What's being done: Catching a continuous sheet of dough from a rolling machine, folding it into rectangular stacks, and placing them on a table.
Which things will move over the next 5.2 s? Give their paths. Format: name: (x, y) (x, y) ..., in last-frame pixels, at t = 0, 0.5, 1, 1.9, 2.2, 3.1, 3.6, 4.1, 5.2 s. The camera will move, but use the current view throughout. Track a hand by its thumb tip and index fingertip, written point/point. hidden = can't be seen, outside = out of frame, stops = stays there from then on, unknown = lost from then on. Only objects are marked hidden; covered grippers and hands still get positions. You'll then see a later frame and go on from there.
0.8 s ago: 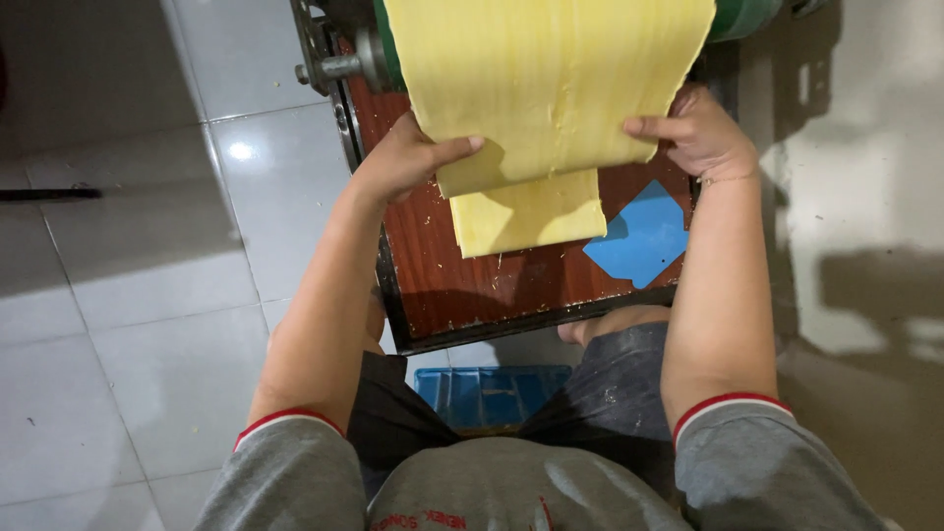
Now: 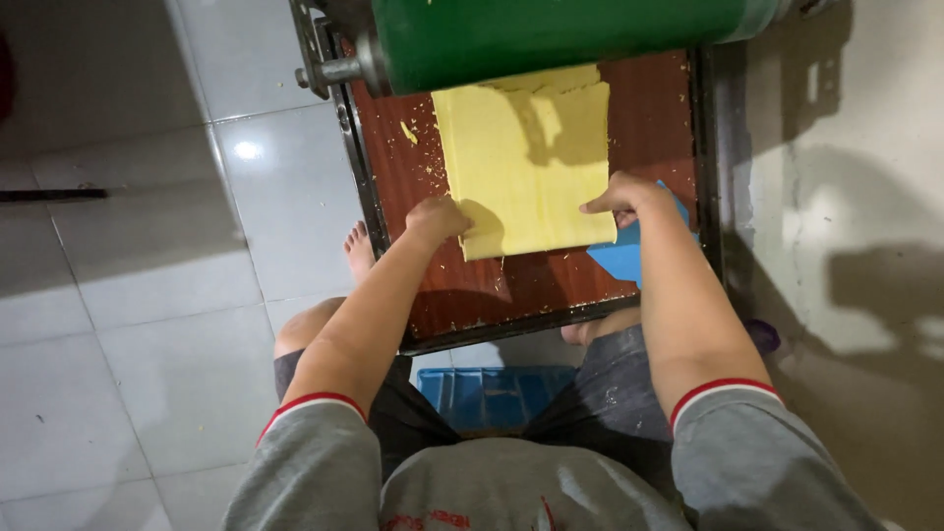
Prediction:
folded yellow dough sheet: (525, 165) (526, 161) (527, 166) hidden hidden (495, 445) outside outside hidden
left hand: (469, 231)/(452, 232) (471, 228)/(447, 210) (490, 184)/(463, 192) (498, 166)/(470, 183) (507, 176)/(483, 191) (447, 432)/(418, 435) outside unknown
right hand: (581, 208)/(606, 211) (582, 181)/(604, 160) (561, 181)/(585, 172) (569, 156)/(588, 168) (580, 168)/(596, 182) (611, 408)/(647, 399) outside/(172, 435) outside unknown

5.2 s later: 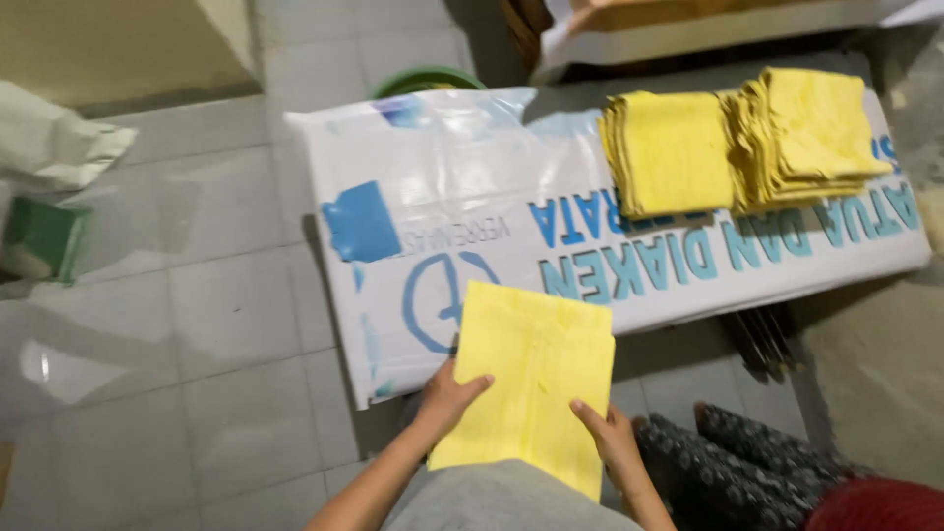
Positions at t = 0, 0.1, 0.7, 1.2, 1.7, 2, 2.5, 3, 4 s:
folded yellow dough sheet: (531, 383) (541, 364) (589, 269) (596, 149) (559, 168) (565, 170) (565, 170) (565, 170) hidden
left hand: (488, 378)/(475, 363) (502, 356)/(487, 344) (555, 265)/(528, 281) (564, 161)/(545, 172) (532, 194)/(499, 192) (492, 233)/(473, 244) (452, 400)/(438, 405) outside outside
right hand: (574, 404)/(573, 398) (585, 383)/(581, 378) (619, 271)/(623, 282) (638, 158)/(641, 155) (580, 222)/(579, 187) (582, 227)/(580, 190) (604, 222)/(599, 211) (605, 385)/(601, 373) (338, 389)/(330, 382)

